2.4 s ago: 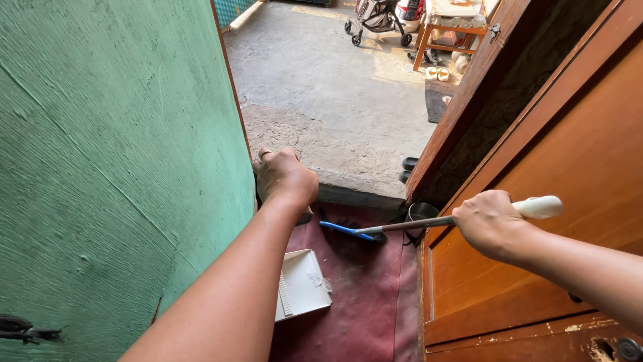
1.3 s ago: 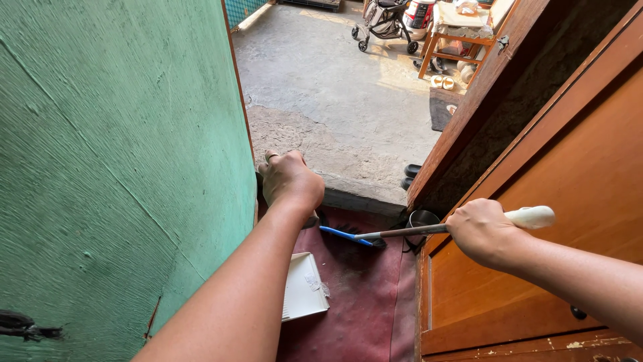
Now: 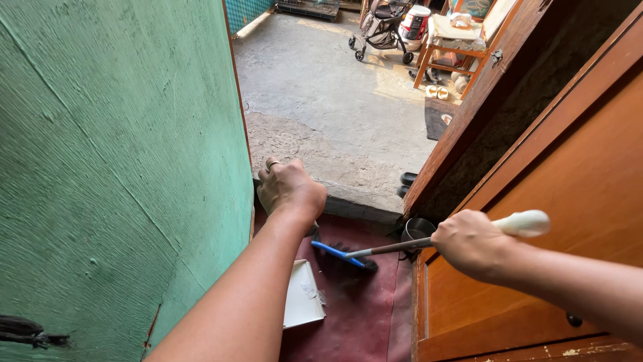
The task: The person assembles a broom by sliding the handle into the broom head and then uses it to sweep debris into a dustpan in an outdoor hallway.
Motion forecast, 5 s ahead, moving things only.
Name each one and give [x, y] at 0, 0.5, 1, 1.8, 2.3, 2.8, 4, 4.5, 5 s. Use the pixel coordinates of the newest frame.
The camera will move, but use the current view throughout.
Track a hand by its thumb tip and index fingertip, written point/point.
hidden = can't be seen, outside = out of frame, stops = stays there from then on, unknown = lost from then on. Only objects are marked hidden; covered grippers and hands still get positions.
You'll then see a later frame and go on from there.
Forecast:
long-handled broom with blue head: [394, 247] [402, 211] [395, 253] [394, 266] [424, 275] [410, 248] [418, 239] [383, 249] [383, 275]
white long-handled dustpan: [300, 294] [301, 291] [293, 296] [300, 307] [294, 304] [295, 301] [297, 338] [293, 349] [292, 340]
left hand: [305, 188]/[301, 175] [304, 186]/[299, 173] [297, 189]/[295, 178] [306, 197]/[302, 185] [301, 200]/[297, 186] [302, 196]/[299, 183] [280, 204]/[262, 197] [277, 221]/[261, 204] [281, 215]/[266, 200]
right hand: [461, 243]/[460, 242] [471, 200]/[473, 202] [471, 236]/[461, 240] [499, 270]/[481, 263] [508, 263]/[497, 268] [528, 242]/[502, 236] [488, 230]/[478, 234] [494, 208]/[469, 205] [471, 255]/[451, 250]

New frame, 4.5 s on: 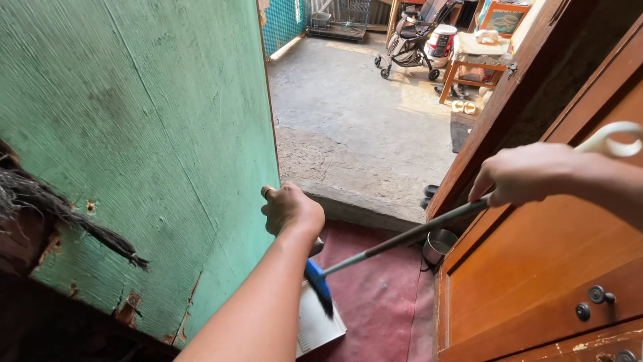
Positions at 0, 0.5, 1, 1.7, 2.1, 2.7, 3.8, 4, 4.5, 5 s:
long-handled broom with blue head: [397, 240] [398, 266] [451, 227] [487, 260] [412, 272] [439, 265] [423, 300] [441, 297] [440, 282] [459, 259]
white long-handled dustpan: [315, 322] [315, 315] [323, 285] [336, 233] [340, 216] [331, 227] [328, 228] [329, 230] [323, 249] [318, 266]
left hand: [304, 211]/[291, 197] [308, 207]/[296, 195] [317, 151]/[308, 150] [324, 112]/[315, 110] [328, 107]/[328, 101] [313, 104]/[316, 100] [306, 94]/[306, 89] [302, 95]/[304, 92] [302, 102]/[295, 100] [310, 121]/[289, 119]
right hand: [497, 203]/[476, 201] [480, 248]/[462, 245] [556, 194]/[530, 202] [623, 241]/[605, 244] [518, 258]/[501, 256] [534, 249]/[521, 249] [511, 270]/[500, 271] [531, 268]/[525, 278] [540, 254]/[532, 252] [561, 238]/[557, 237]

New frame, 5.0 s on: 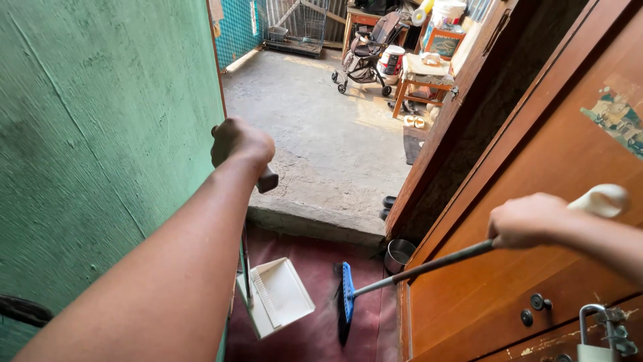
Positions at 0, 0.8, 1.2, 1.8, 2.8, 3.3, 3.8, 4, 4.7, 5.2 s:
long-handled broom with blue head: [414, 271] [384, 274] [378, 265] [377, 284] [371, 279] [380, 251] [368, 227] [361, 245] [369, 252] [389, 248]
white long-handled dustpan: [274, 297] [287, 331] [290, 332] [287, 334] [284, 333] [289, 324] [279, 328] [282, 327] [285, 324] [281, 331]
left hand: [257, 143]/[235, 141] [276, 206]/[266, 200] [277, 207]/[266, 199] [272, 209]/[261, 199] [274, 211]/[260, 203] [281, 203]/[267, 197] [271, 206]/[256, 199] [272, 205]/[259, 200] [277, 206]/[261, 197] [274, 211]/[251, 179]
right hand: [499, 244]/[496, 243] [438, 266]/[438, 271] [473, 232]/[455, 231] [446, 266]/[436, 270] [459, 256]/[442, 258] [431, 250]/[430, 253] [445, 201]/[431, 201] [423, 240]/[424, 243] [424, 250]/[426, 253] [472, 222]/[457, 224]

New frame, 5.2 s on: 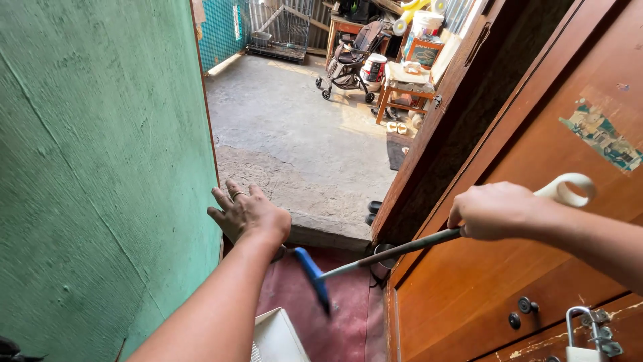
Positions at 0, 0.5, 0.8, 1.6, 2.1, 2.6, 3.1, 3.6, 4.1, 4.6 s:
long-handled broom with blue head: [387, 254] [371, 305] [386, 281] [416, 275] [444, 304] [354, 318] [387, 285] [382, 312] [347, 329] [373, 308]
white long-handled dustpan: [276, 340] [287, 342] [287, 342] [281, 341] [289, 255] [294, 232] [281, 246] [289, 238] [291, 243] [280, 233]
left hand: [270, 216]/[247, 182] [298, 179]/[256, 164] [293, 191]/[250, 171] [267, 187]/[254, 168] [272, 114]/[259, 97] [256, 98]/[246, 84] [249, 92]/[237, 77] [239, 84]/[230, 72] [232, 85]/[224, 75] [224, 85]/[218, 76]
right hand: [470, 229]/[455, 231] [446, 292]/[435, 294] [488, 261]/[472, 258] [519, 254]/[500, 254] [537, 261]/[529, 261] [422, 308]/[436, 302] [476, 252]/[476, 248] [449, 295]/[462, 293] [418, 306]/[430, 296] [450, 298]/[468, 307]

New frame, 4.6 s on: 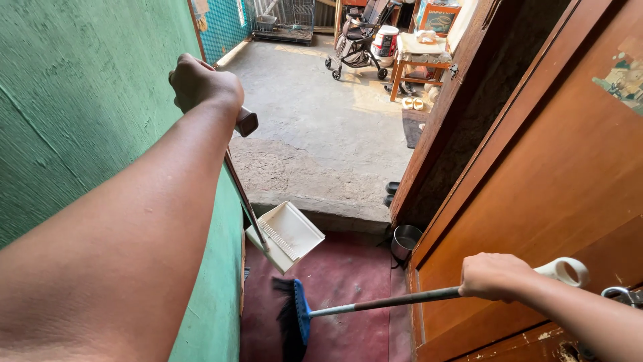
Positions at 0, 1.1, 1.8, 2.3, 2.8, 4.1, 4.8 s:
long-handled broom with blue head: [387, 303] [407, 280] [399, 216] [391, 267] [427, 256] [412, 293] [420, 290]
white long-handled dustpan: [284, 236] [276, 238] [291, 310] [286, 335] [294, 331] outside outside
left hand: [217, 84]/[209, 75] [215, 82]/[205, 75] [258, 156]/[243, 141] [269, 190]/[264, 172] [292, 203]/[283, 184] [289, 241]/[263, 191] [259, 222]/[254, 204]
right hand: [467, 289]/[486, 298] [477, 264]/[490, 259] [464, 188]/[456, 192] [449, 262]/[452, 266] [509, 247]/[503, 254] [530, 294]/[507, 285] [541, 284]/[522, 276]

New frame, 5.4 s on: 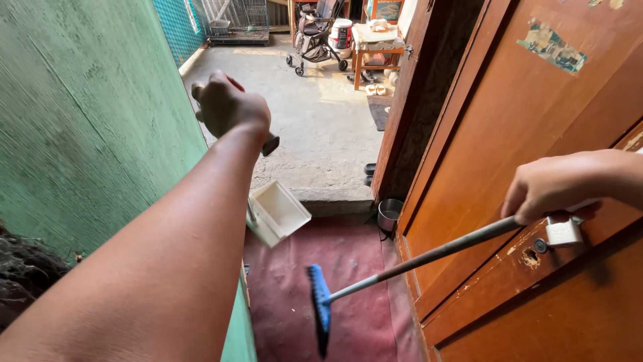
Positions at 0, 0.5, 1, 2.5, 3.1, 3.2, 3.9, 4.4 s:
long-handled broom with blue head: [414, 263] [382, 286] [375, 277] [407, 273] [426, 250] [433, 233] [418, 250] [420, 249]
white long-handled dustpan: [276, 213] [276, 212] [276, 216] [280, 237] [286, 244] [283, 259] [311, 297] [299, 304]
left hand: [238, 104]/[240, 94] [228, 102]/[226, 93] [230, 107]/[227, 97] [245, 123]/[241, 112] [245, 135]/[242, 124] [250, 146]/[245, 134] [277, 181]/[271, 171] [287, 195]/[265, 164]
right hand: [519, 224]/[508, 225] [452, 275]/[462, 275] [467, 251]/[470, 251] [505, 240]/[510, 242] [503, 236]/[510, 232] [529, 204]/[532, 204] [475, 259]/[477, 263] [521, 239]/[498, 237]

